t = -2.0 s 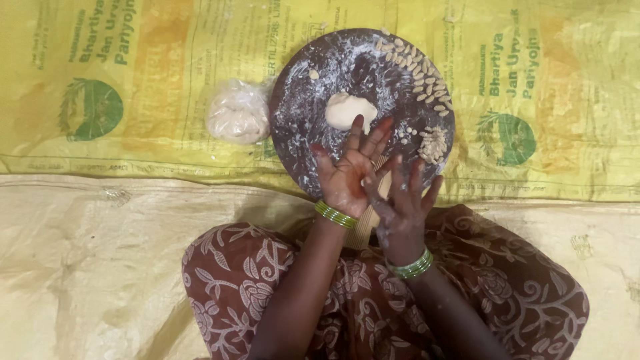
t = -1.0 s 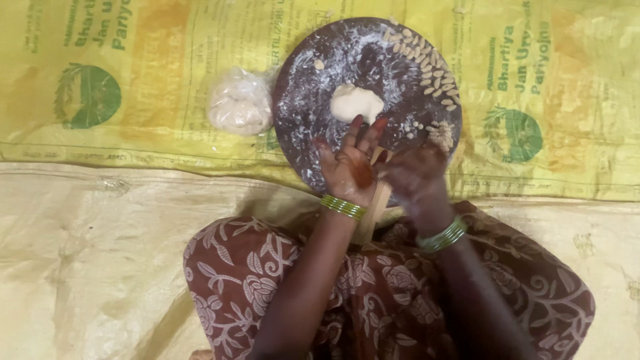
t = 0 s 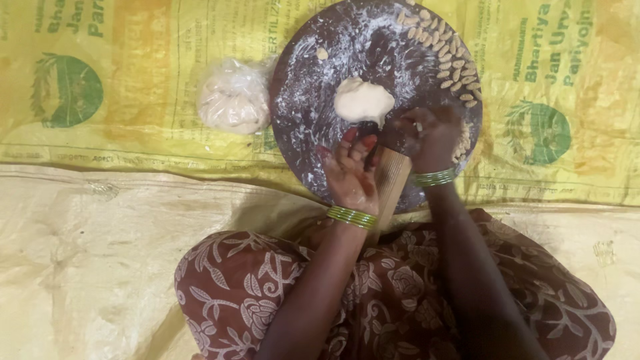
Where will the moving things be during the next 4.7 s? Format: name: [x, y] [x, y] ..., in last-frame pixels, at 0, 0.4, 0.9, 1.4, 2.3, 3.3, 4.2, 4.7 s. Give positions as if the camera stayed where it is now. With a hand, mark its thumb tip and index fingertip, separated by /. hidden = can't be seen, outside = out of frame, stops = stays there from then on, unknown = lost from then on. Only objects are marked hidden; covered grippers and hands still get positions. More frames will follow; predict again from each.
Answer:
left hand: [319, 146]/[353, 133] [340, 141]/[364, 134] [359, 129]/[375, 122] [360, 129]/[372, 119] [356, 131]/[373, 122] [409, 173]/[431, 176] [375, 156]/[403, 170] [317, 144]/[389, 127]
right hand: [396, 118]/[405, 117] [380, 122]/[388, 118] [386, 133]/[384, 120] [385, 126]/[388, 119] [381, 153]/[381, 155] [401, 203]/[396, 178] [422, 177]/[392, 169] [355, 254]/[349, 198]

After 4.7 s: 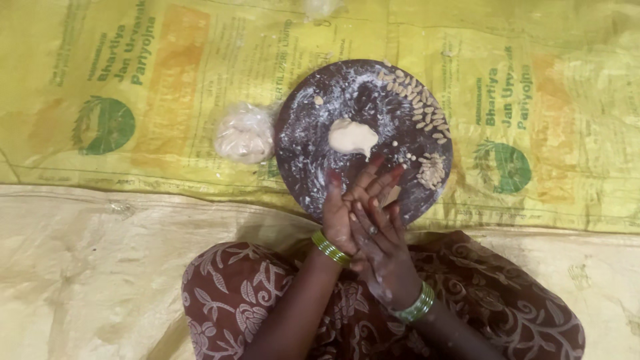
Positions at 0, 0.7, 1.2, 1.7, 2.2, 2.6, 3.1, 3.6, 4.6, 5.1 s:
left hand: [322, 169]/[382, 156] [304, 171]/[360, 151] [329, 173]/[389, 163] [337, 168]/[389, 169] [322, 178]/[364, 173] [310, 180]/[346, 168] [306, 182]/[342, 168] [297, 189]/[321, 174] [331, 169]/[353, 158] [329, 167]/[352, 149]
right hand: [355, 261]/[350, 212] [356, 265]/[344, 219] [378, 253]/[374, 206] [389, 227]/[394, 213] [451, 171]/[448, 167] [419, 154]/[415, 148] [435, 146]/[428, 137] [402, 156]/[396, 148] [368, 163]/[371, 157] [373, 193]/[363, 189]

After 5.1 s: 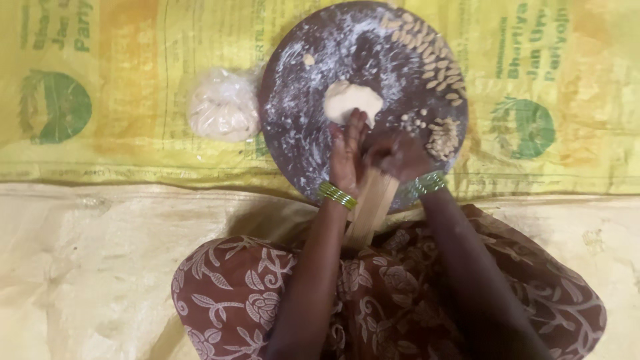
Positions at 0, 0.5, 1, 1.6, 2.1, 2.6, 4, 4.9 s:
small white dough piece: hidden [424, 165] [369, 186] hidden hidden hidden hidden [426, 185]
left hand: [331, 131]/[354, 108] [342, 128]/[385, 125] [320, 138]/[382, 109] [337, 129]/[394, 112] [318, 126]/[376, 107] [314, 127]/[373, 105] [313, 131]/[371, 105] [427, 197]/[440, 185]
right hand: [379, 155]/[369, 152] [428, 168]/[429, 163] [402, 208]/[374, 190] [387, 204]/[362, 176] [388, 210]/[359, 174] [385, 199]/[364, 166] [375, 190]/[369, 186] [436, 174]/[431, 169]

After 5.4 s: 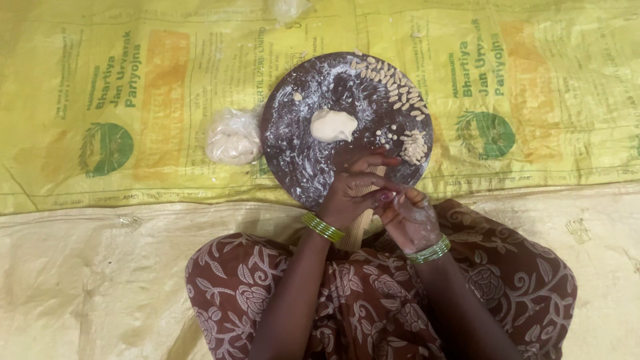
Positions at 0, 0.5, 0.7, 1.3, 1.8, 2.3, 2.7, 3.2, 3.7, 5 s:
small white dough piece: [395, 193] [392, 193] [386, 192] [345, 194] [345, 197] [345, 200] [345, 202] hidden hidden hidden
left hand: [392, 197]/[396, 188] [386, 180]/[388, 181] [348, 156]/[355, 153] [297, 154]/[346, 134] [299, 156]/[354, 135] [296, 156]/[348, 133] [301, 156]/[352, 138] [335, 154]/[341, 151] [330, 149]/[333, 152] [359, 154]/[365, 153]
right hand: [397, 196]/[401, 187] [397, 197]/[398, 190] [394, 199]/[397, 195] [375, 211]/[349, 191] [357, 211]/[334, 191] [361, 200]/[340, 182] [348, 201]/[344, 195] [394, 132]/[394, 126] [369, 138]/[371, 137] [387, 166]/[380, 160]

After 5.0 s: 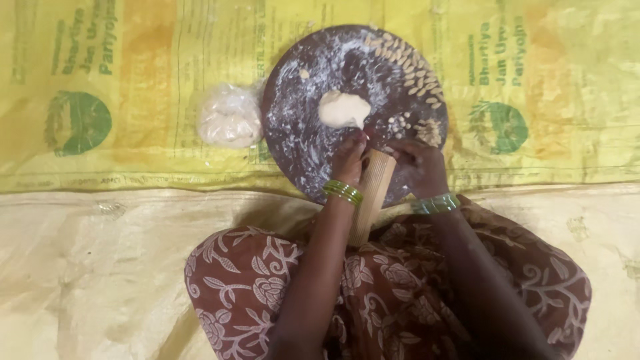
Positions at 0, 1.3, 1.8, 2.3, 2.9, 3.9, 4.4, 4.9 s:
left hand: [364, 138]/[370, 137] [375, 149]/[379, 146] [363, 142]/[372, 144] [358, 142]/[370, 143] [327, 135]/[370, 127] [315, 133]/[364, 120] [316, 139]/[346, 127] [318, 141]/[342, 134]
right hand: [397, 154]/[390, 147] [420, 157]/[410, 154] [403, 159]/[400, 153] [407, 158]/[401, 153] [366, 200]/[360, 177] [369, 195]/[369, 181] [468, 129]/[470, 115] [416, 121]/[416, 113]

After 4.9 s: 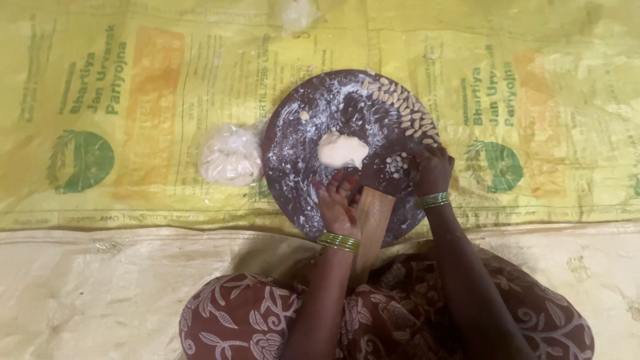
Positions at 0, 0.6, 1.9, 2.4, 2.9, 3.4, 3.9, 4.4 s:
left hand: [313, 182]/[338, 174] [317, 181]/[339, 170] [322, 179]/[370, 159] [312, 186]/[372, 156] [343, 187]/[397, 183] [330, 190]/[377, 177] [322, 185]/[373, 172] [314, 185]/[363, 169]
right hand: [411, 160]/[411, 152] [359, 171]/[368, 162] [389, 226]/[366, 202] [402, 263]/[378, 240] [385, 246]/[369, 222] [386, 258]/[364, 225] [388, 245]/[365, 214] [385, 249]/[364, 217]

